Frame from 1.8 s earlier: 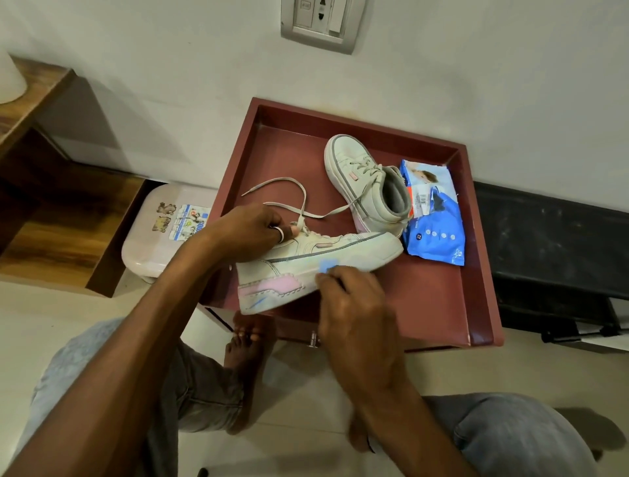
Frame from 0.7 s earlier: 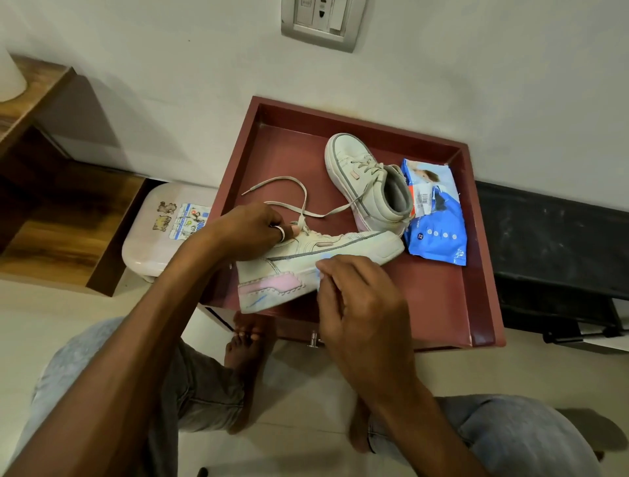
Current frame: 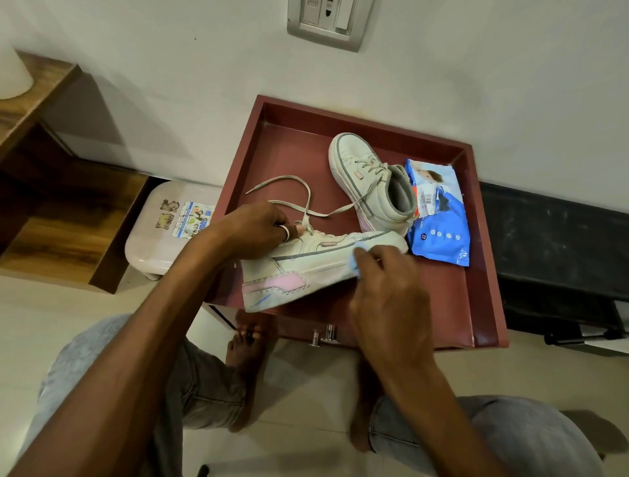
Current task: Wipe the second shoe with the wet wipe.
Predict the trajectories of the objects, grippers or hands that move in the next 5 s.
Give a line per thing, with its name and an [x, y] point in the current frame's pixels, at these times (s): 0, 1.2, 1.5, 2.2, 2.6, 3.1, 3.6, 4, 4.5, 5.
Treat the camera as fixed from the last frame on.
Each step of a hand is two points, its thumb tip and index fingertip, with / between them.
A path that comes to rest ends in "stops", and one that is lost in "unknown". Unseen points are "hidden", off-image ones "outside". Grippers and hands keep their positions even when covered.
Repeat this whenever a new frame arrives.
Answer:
white sneaker with pink heel trim: [311, 262] [313, 260] [317, 266] [315, 248] [301, 247] [296, 247] [296, 246] [311, 234] [298, 247] [284, 252]
small blue wet wipe: [354, 263] [391, 245] [395, 253] [265, 266] [325, 245] [324, 265] [324, 258] [267, 245] [338, 247] [292, 246]
left hand: [307, 226]/[286, 249] [299, 241]/[282, 259] [310, 242]/[290, 257] [317, 201]/[307, 229] [315, 199]/[296, 223] [314, 200]/[295, 227] [312, 199]/[296, 226] [314, 194]/[300, 227] [307, 194]/[300, 220] [293, 164]/[299, 222]
right hand: [370, 277]/[363, 252] [401, 256]/[397, 242] [403, 258]/[398, 248] [265, 302]/[250, 280] [331, 278]/[316, 256] [340, 262]/[328, 246] [336, 255]/[324, 240] [297, 278]/[270, 255] [355, 254]/[344, 235] [313, 248]/[298, 225]

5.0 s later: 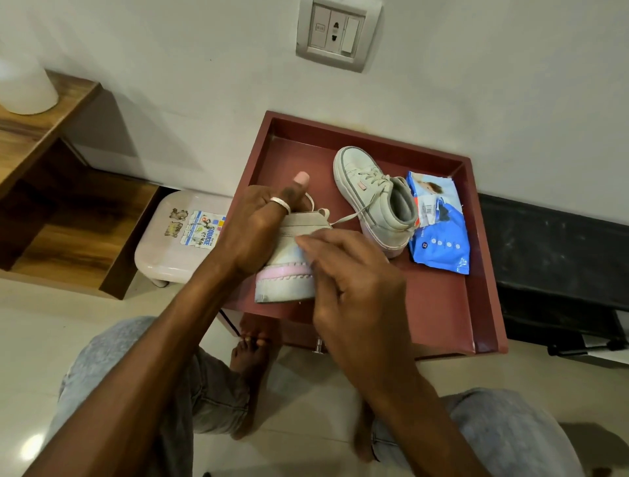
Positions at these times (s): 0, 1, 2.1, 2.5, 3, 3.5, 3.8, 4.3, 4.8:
white sneaker with pink heel trim: [293, 258] [288, 266] [299, 277] [302, 274] [299, 272] [301, 271] [300, 274] [295, 266] [313, 239]
small blue wet wipe: [302, 252] [282, 248] [400, 270] [381, 268] [386, 268] [393, 263] [397, 259] [383, 263] [390, 266]
left hand: [303, 177]/[307, 230] [276, 159]/[294, 240] [296, 247]/[279, 250] [299, 240]/[269, 249] [294, 234]/[269, 245] [291, 232]/[269, 245] [297, 229]/[273, 247] [310, 213]/[285, 230] [368, 265]/[351, 264]
right hand: [321, 254]/[307, 233] [311, 252]/[298, 229] [403, 269]/[398, 267] [390, 269]/[376, 266] [392, 267]/[382, 261] [387, 286]/[366, 265] [400, 255]/[394, 248] [390, 261]/[385, 249] [396, 264]/[389, 255]

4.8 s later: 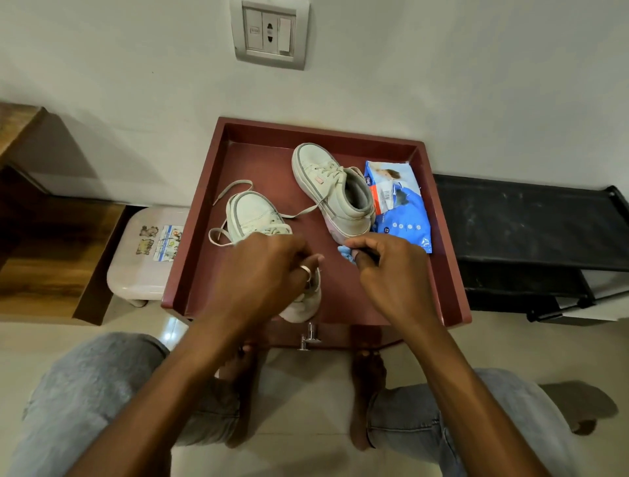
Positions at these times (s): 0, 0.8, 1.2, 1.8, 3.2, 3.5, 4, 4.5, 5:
white sneaker with pink heel trim: [267, 236] [291, 262] [287, 259] [288, 273] [330, 270] [327, 258] [334, 269] [371, 283] [371, 279]
small blue wet wipe: [347, 253] [357, 245] [305, 297] [325, 305] [347, 220] [297, 281] [286, 270] [272, 251] [273, 241]
left hand: [322, 254]/[310, 255] [330, 275]/[331, 245] [267, 284]/[261, 245] [237, 204]/[220, 190] [297, 288]/[289, 245] [289, 297]/[288, 250] [288, 301]/[297, 246] [284, 297]/[302, 244] [284, 304]/[299, 206]
right hand: [353, 250]/[345, 242] [368, 241]/[357, 230] [311, 290]/[301, 277] [320, 302]/[320, 291] [360, 214]/[350, 203] [318, 281]/[301, 270] [299, 278]/[288, 267] [284, 247]/[274, 241] [290, 235]/[277, 229]

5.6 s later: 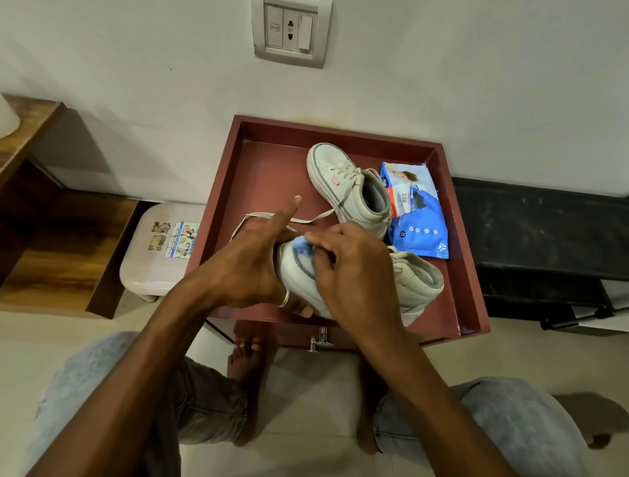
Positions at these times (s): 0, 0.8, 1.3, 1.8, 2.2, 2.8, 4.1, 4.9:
white sneaker with pink heel trim: [378, 279] [377, 275] [378, 272] [343, 253] [342, 252] [339, 255] [346, 260] [335, 271]
small blue wet wipe: [303, 248] [283, 263] [285, 264] [322, 265] [316, 264] [337, 267] [299, 280] [324, 288]
left hand: [297, 304]/[300, 196] [288, 288]/[290, 182] [292, 291]/[287, 189] [314, 287]/[299, 210] [317, 285]/[317, 245] [315, 283]/[317, 244] [295, 292]/[297, 254] [292, 312]/[300, 264]
right hand: [319, 243]/[305, 233] [301, 268]/[290, 254] [302, 260]/[287, 251] [346, 273]/[331, 260] [339, 275]/[327, 262] [352, 267]/[345, 261] [309, 285]/[305, 273] [340, 297]/[331, 281]

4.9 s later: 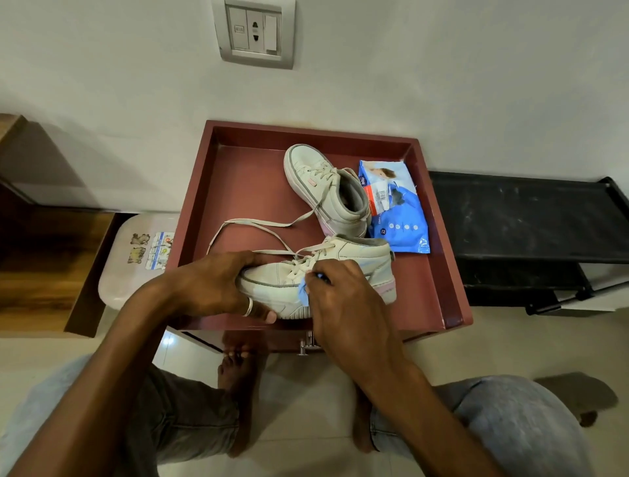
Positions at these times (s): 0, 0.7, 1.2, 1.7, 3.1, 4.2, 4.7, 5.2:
small blue wet wipe: [305, 291] [337, 252] [356, 246] [361, 249] [390, 253] [356, 254] [344, 248] [323, 246]
left hand: [272, 319]/[279, 269] [308, 306]/[306, 272] [310, 303]/[309, 270] [311, 305]/[310, 270] [306, 301]/[309, 265] [307, 298]/[310, 273] [308, 297]/[309, 271] [308, 298]/[308, 279]
right hand: [321, 299]/[312, 284] [350, 276]/[341, 255] [368, 262]/[358, 245] [366, 260]/[362, 249] [393, 249]/[389, 249] [363, 267]/[357, 256] [348, 271]/[341, 254] [338, 263]/[323, 249]

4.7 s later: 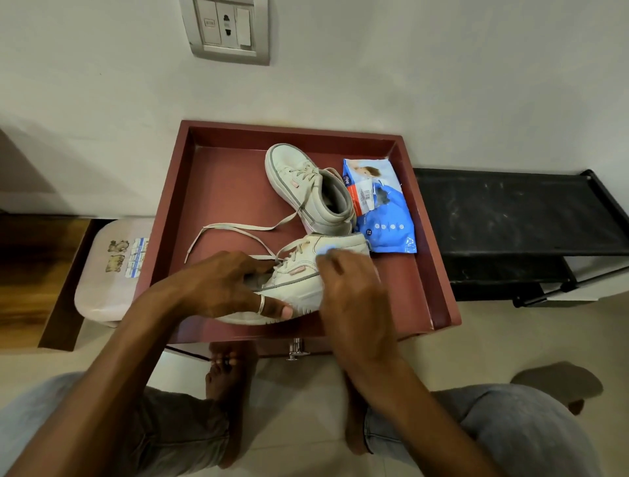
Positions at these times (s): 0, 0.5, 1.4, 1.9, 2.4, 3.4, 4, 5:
small blue wet wipe: [326, 253] [303, 252] [342, 250] [320, 252] [247, 279] [234, 281] [291, 278] [332, 290]
left hand: [289, 308]/[291, 278] [288, 308]/[290, 286] [289, 303]/[286, 288] [228, 331]/[247, 292] [242, 304]/[254, 273] [237, 305]/[242, 294] [236, 314]/[256, 291] [290, 315]/[286, 287]
right hand: [331, 277]/[324, 259] [320, 269]/[304, 254] [344, 277]/[340, 252] [335, 281]/[317, 259] [262, 299]/[249, 282] [250, 300]/[238, 286] [308, 297]/[291, 278] [338, 295]/[331, 280]

